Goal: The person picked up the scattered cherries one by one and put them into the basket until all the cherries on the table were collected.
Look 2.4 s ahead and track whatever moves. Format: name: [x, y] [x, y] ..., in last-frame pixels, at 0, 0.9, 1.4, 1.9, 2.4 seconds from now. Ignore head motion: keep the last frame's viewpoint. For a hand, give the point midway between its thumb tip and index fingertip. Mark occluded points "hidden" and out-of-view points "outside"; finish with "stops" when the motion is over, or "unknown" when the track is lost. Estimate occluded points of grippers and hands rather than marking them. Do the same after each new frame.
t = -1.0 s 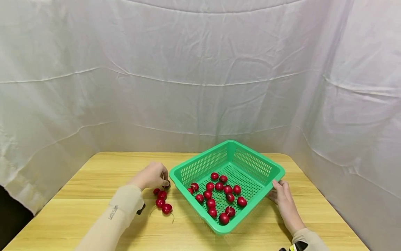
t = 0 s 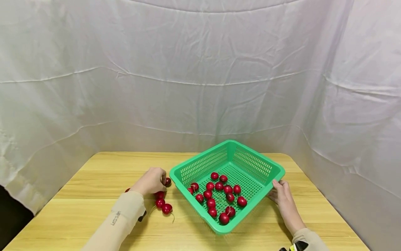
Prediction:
red cherry: [161, 195] [157, 191] [158, 186] [165, 169] [186, 152]
left hand: [166, 188] [161, 183] [160, 179] [164, 166] [184, 151]

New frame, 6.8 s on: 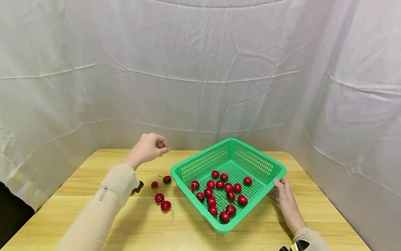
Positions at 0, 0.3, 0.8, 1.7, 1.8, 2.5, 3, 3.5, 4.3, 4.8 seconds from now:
red cherry: [167, 179] [167, 179] [167, 179] [167, 179] [167, 179] [167, 179] [167, 180] [169, 178] [167, 169] [166, 171]

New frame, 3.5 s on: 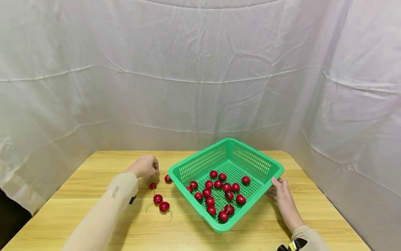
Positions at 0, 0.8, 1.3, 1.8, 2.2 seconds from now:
red cherry: [168, 179] [166, 170] [164, 171] [168, 158] [180, 152]
left hand: [158, 174] [158, 171] [159, 166] [163, 155] [174, 149]

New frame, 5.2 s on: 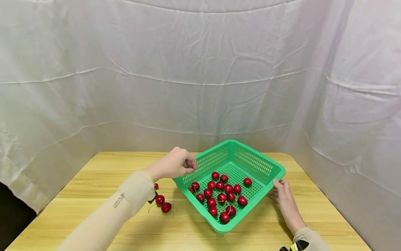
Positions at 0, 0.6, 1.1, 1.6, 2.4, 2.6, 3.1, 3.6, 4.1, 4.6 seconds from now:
left hand: [195, 172] [174, 179] [162, 197] [158, 207] [155, 210] [154, 209] [154, 209] [149, 204] [152, 197] [154, 196]

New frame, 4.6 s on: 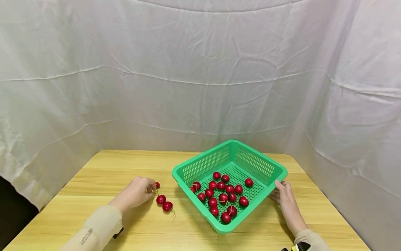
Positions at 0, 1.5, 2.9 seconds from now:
red cherry: [161, 200] [159, 195] [201, 164]
left hand: [155, 195] [155, 188] [198, 156]

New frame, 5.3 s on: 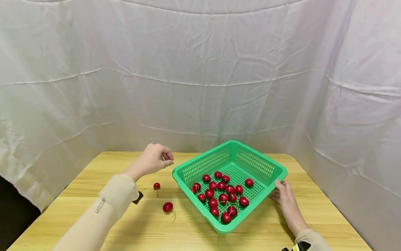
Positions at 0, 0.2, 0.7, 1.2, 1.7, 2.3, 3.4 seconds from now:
red cherry: [133, 190] [133, 190] [133, 190] [133, 190] [134, 193] [134, 191] [153, 161]
left hand: [174, 163] [167, 166] [152, 179] [145, 187] [143, 188] [145, 183] [156, 155]

